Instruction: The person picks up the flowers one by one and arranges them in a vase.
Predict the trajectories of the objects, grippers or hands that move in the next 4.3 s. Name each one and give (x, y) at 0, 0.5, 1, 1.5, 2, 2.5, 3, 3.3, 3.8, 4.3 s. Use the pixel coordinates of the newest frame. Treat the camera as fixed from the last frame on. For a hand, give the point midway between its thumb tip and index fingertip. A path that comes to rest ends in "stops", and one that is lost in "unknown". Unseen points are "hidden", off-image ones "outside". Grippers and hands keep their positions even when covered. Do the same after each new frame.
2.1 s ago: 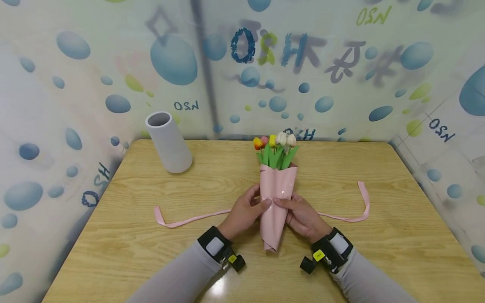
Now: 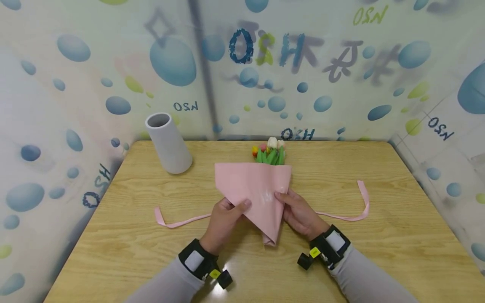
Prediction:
pink wrapping paper: (261, 195) (262, 196) (274, 203) (273, 205) (274, 207) (274, 202) (275, 205) (274, 206) stops
left hand: (246, 199) (269, 212) (290, 239) (288, 246) (288, 241) (281, 231) (264, 215) (255, 217) (245, 220) (236, 209)
right hand: (270, 187) (281, 177) (305, 172) (311, 166) (285, 207) (290, 211) (289, 211) (288, 211) (288, 211) (292, 200)

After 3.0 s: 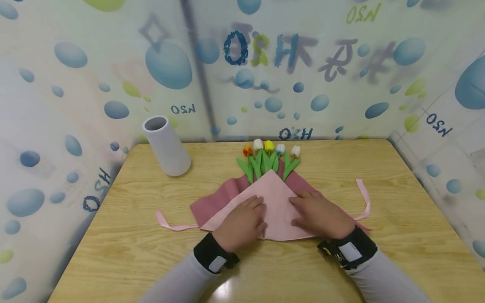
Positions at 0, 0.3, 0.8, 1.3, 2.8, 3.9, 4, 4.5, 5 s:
pink ribbon: (191, 226) (191, 226) (191, 226) (191, 226) (191, 226) (191, 226) (191, 226) (191, 226) (158, 215)
left hand: (262, 215) (253, 218) (243, 221) (234, 210) (222, 216) (229, 203) (229, 202) (230, 195) (234, 201)
right hand: (287, 211) (286, 211) (286, 210) (290, 200) (313, 213) (303, 196) (303, 196) (303, 193) (303, 191)

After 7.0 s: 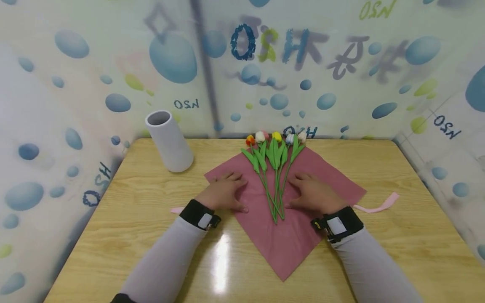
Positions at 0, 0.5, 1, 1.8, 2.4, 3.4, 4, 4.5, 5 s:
white ceramic vase: (171, 143) (171, 143) (171, 143) (171, 143) (169, 142) (170, 143) (172, 146) (174, 154) (180, 163)

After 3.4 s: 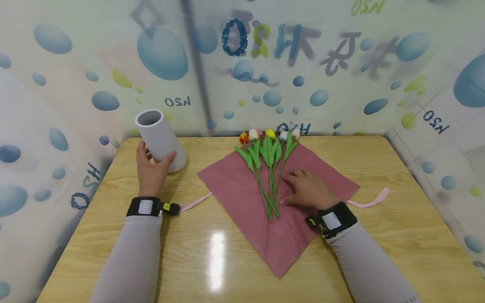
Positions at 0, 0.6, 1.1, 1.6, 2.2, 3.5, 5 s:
pink wrapping paper: (278, 199) (278, 199) (278, 199) (278, 199) (278, 199) (285, 202) (303, 202)
white ceramic vase: (161, 142) (164, 146) (166, 153) (172, 163) (186, 172) (197, 181) (217, 184)
pale pink tulip: (258, 167) (258, 167) (258, 167) (258, 167) (258, 167) (263, 169) (282, 170)
bunch of multicolored tulips: (272, 162) (272, 162) (272, 162) (272, 162) (272, 162) (276, 164) (294, 165)
pink ribbon: (199, 200) (199, 200) (199, 200) (199, 200) (199, 200) (192, 223) (212, 222)
left hand: (156, 145) (158, 148) (160, 155) (165, 165) (178, 175) (189, 186) (209, 187)
right hand: (277, 189) (277, 189) (278, 189) (278, 189) (278, 189) (283, 191) (301, 191)

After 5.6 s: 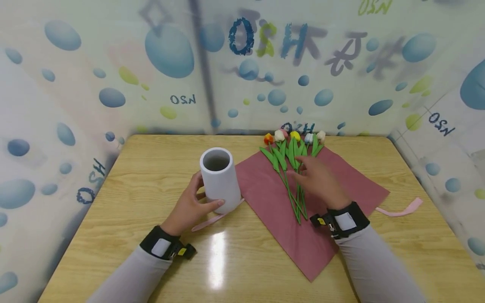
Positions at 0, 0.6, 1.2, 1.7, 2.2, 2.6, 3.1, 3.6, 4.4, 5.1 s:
pale pink tulip: (285, 169) (285, 169) (284, 170) (283, 170) (283, 167) (281, 161) (284, 154) (287, 146) (272, 121) (261, 116)
right hand: (287, 168) (279, 180) (281, 181) (280, 181) (281, 172) (278, 167) (280, 162) (282, 149) (268, 122) (250, 123)

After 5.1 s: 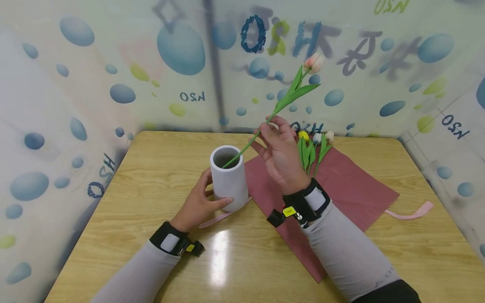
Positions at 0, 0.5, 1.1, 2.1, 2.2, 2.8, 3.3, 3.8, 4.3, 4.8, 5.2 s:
pale pink tulip: (273, 115) (253, 118) (238, 125) (230, 143) (230, 143) (229, 147) (228, 156) stops
right hand: (261, 122) (243, 128) (232, 137) (230, 148) (230, 148) (228, 146) (227, 146) (263, 132) (289, 139) (284, 155) (283, 174)

